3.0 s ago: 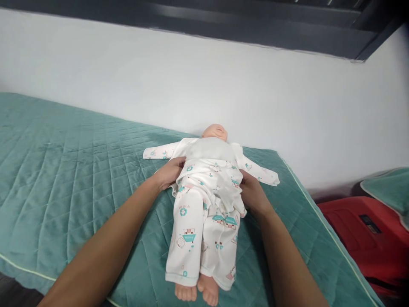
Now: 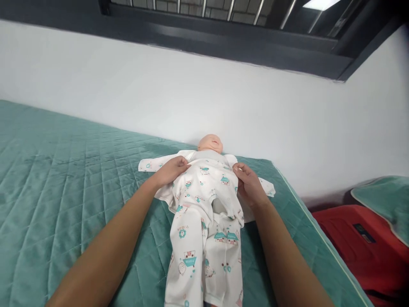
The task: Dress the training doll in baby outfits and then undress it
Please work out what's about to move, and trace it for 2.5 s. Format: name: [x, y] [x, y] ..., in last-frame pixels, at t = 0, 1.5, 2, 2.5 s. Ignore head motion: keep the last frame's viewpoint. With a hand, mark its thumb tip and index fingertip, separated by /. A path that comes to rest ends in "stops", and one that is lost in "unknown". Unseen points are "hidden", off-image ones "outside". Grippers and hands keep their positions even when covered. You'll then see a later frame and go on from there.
left hand: [192, 164]/[187, 168] [193, 171]/[194, 174] unknown
right hand: [234, 168]/[235, 169] [231, 185]/[226, 185] [233, 189]/[237, 194] [228, 186]/[227, 187]

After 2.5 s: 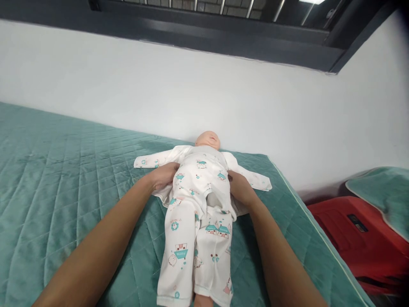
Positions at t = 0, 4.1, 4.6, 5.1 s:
white patterned baby pants: [200, 211] [204, 220] [204, 218] [204, 214]
right hand: [224, 180]/[222, 181] [220, 177]/[217, 176] [223, 174]/[218, 173] [226, 174]/[220, 171]

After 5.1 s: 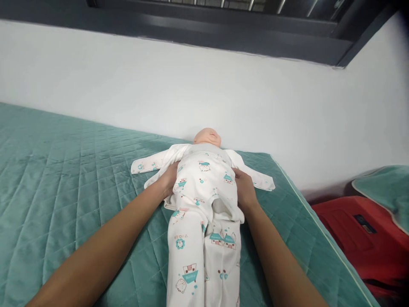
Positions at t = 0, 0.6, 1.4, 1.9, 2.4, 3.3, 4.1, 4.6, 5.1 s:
white patterned baby pants: [205, 215] [206, 214] [203, 217] [202, 213] [203, 213] [204, 213] [203, 217] [196, 234] [198, 237]
left hand: [193, 158]/[197, 166] [192, 169]/[194, 170] [201, 163]/[197, 161] [198, 152]/[191, 155] [192, 149]/[191, 151] [191, 151]/[198, 150] [185, 159]/[189, 155] [167, 299]/[184, 282] outside
right hand: [227, 173]/[222, 170] [233, 170]/[232, 168] [212, 163]/[216, 166] [214, 154]/[217, 163] [212, 150]/[214, 153] [222, 158]/[223, 162] [229, 170]/[223, 162] outside/[196, 277] outside

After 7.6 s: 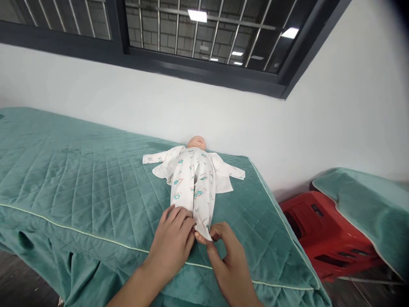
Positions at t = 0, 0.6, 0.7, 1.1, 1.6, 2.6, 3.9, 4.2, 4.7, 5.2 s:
left hand: [192, 228]/[197, 228] [183, 242]/[186, 229] [180, 242]/[180, 222] [177, 240]/[183, 221] [170, 246]/[181, 234] [175, 169]/[178, 169] [180, 152]/[182, 151] [180, 156]/[186, 150] [176, 185]/[182, 180] [180, 189]/[184, 186]
right hand: [208, 236]/[208, 240] [213, 245]/[207, 239] [212, 243]/[208, 231] [198, 239]/[194, 227] [203, 243]/[196, 241] [211, 191]/[209, 189] [205, 152]/[202, 150] [205, 154]/[203, 149] [209, 188]/[206, 180] [207, 192]/[204, 190]

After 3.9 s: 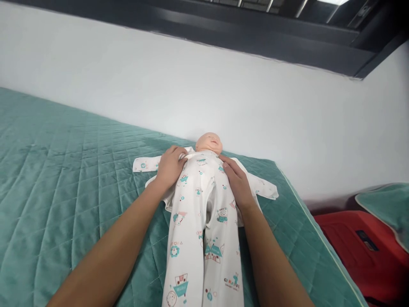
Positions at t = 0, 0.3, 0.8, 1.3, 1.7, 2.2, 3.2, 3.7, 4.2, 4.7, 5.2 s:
white patterned baby pants: [204, 223] [203, 228] [203, 233] [204, 227] [202, 223] [201, 224] [204, 236] stops
white long-sleeved baby shirt: [242, 169] [242, 169] [242, 169] [242, 169] [242, 169] [242, 169] [240, 190] [239, 190] [242, 189] [237, 183] [221, 181]
left hand: [186, 158]/[189, 156] [185, 164]/[194, 155] [177, 216]/[187, 206] [183, 221]/[190, 215] [186, 218]/[190, 207] [181, 216]/[186, 213] [160, 193]/[162, 194] [154, 186]/[151, 181] [136, 175]/[137, 177] [144, 177]/[146, 174] [151, 180]/[151, 171]
right hand: [225, 164]/[219, 158] [226, 168]/[221, 156] [229, 222]/[224, 207] [227, 231]/[221, 222] [224, 228]/[219, 227] [223, 234]/[221, 231] [260, 255]/[250, 243] [246, 203]/[250, 207] [281, 207]/[270, 202] [262, 201]/[254, 185] [245, 204]/[239, 200]

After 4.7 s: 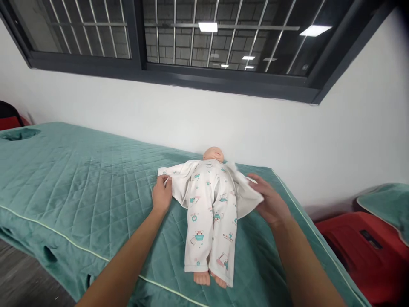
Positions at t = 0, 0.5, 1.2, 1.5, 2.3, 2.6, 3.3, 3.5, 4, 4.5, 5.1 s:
white long-sleeved baby shirt: [238, 186] [225, 185] [212, 183] [214, 186] stops
left hand: [170, 178]/[169, 178] [174, 181]/[172, 176] [205, 164]/[208, 164] [212, 158]/[215, 157] [213, 156]/[215, 159] [218, 158]/[219, 160] [219, 160]/[221, 158] [217, 162]/[220, 159] [214, 161]/[222, 161] [211, 163]/[219, 163] [212, 162]/[217, 163]
right hand: [247, 186]/[244, 179] [236, 188]/[233, 188] [221, 163]/[222, 165] [221, 164]/[226, 166] [225, 161]/[223, 164] [223, 159]/[221, 159] [216, 166]/[217, 164] [215, 167]/[217, 161] [216, 165]/[218, 163] [218, 169]/[215, 168] [217, 169]/[216, 164]

